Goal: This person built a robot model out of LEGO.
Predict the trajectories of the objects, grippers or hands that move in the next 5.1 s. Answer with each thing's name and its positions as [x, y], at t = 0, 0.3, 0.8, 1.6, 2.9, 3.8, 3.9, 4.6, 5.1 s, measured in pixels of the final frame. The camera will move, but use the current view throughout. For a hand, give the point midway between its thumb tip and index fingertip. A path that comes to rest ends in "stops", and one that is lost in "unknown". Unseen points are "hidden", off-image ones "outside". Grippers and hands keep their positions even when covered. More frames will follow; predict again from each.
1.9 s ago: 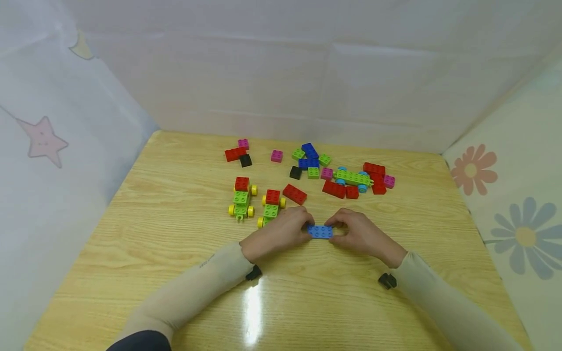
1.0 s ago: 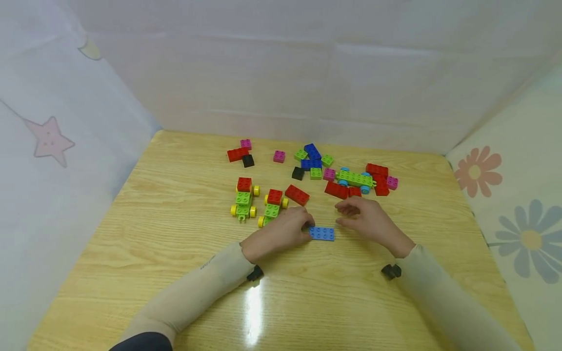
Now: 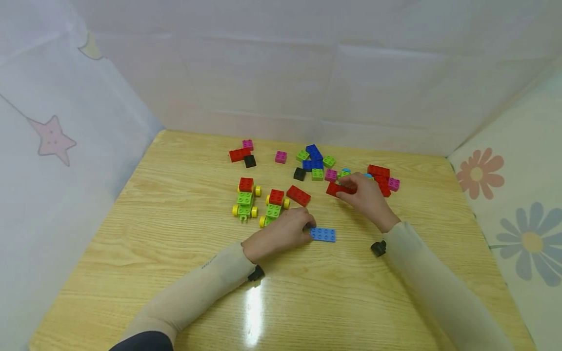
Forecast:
red 2x4 LEGO brick: [337, 190] [337, 190] [337, 190] [338, 190] [339, 227] [338, 232] stops
right hand: [331, 188] [330, 189] [328, 189] [328, 190] [327, 228] [325, 234] stops

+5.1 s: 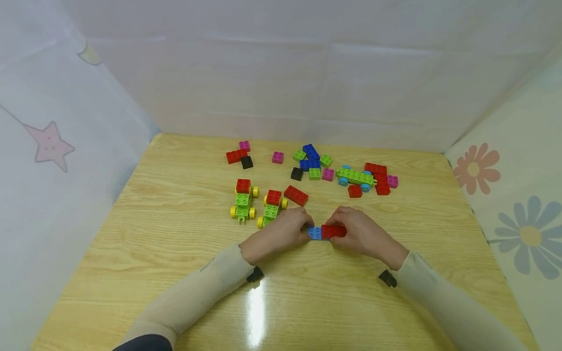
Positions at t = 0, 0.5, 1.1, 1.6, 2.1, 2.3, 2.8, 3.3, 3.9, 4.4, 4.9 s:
light blue flat LEGO plate: [320, 233] [320, 233] [338, 231] [343, 228] stops
red 2x4 LEGO brick: [334, 231] [335, 231] [355, 230] [360, 230] [356, 232] [356, 232] [356, 232] [356, 232] [356, 232] [356, 232] [362, 231]
red 2x4 LEGO brick: [296, 196] [296, 196] [296, 196] [296, 196] [296, 196] [296, 196] [296, 196] [301, 197] [320, 205] stops
left hand: [303, 232] [303, 232] [301, 228] [299, 228] [298, 231] [298, 231] [295, 232] [298, 231] [303, 223] [306, 201] [307, 204]
right hand: [322, 234] [322, 233] [342, 232] [346, 229] [321, 206] [309, 199] [296, 198] [301, 201] [327, 209] [345, 221] [349, 229]

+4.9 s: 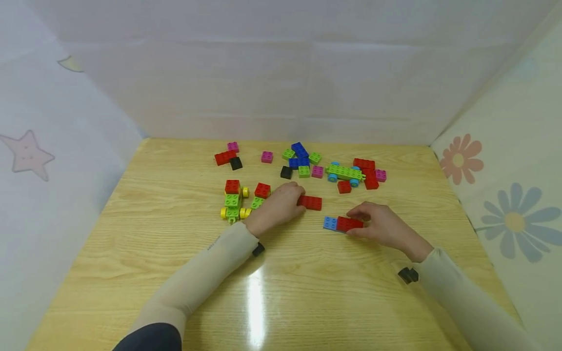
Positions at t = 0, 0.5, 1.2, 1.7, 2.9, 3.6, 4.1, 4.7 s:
red 2x4 LEGO brick: [310, 203] [310, 207] [325, 220] [325, 222] [322, 223] stops
left hand: [298, 202] [299, 206] [312, 220] [312, 223] [311, 225] [311, 224] [307, 222] [304, 224]
right hand: [340, 225] [341, 226] [339, 227] [331, 225] [328, 228] [328, 228] [337, 229] [343, 231]

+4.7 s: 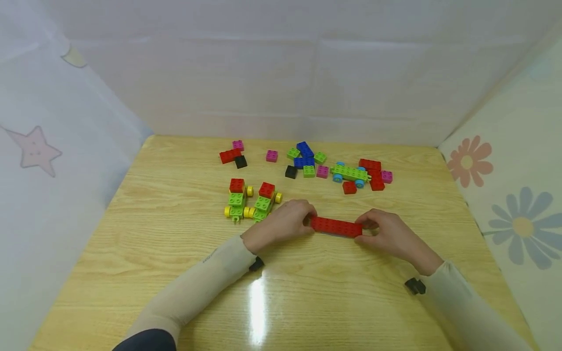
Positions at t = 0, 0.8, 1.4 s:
light blue flat LEGO plate: [335, 235] [313, 223] [265, 194]
red 2x4 LEGO brick: [350, 229] [328, 216] [280, 186]
red 2x4 LEGO brick: [324, 225] [301, 212] [251, 182]
left hand: [308, 224] [285, 212] [234, 182]
right hand: [348, 232] [329, 219] [280, 190]

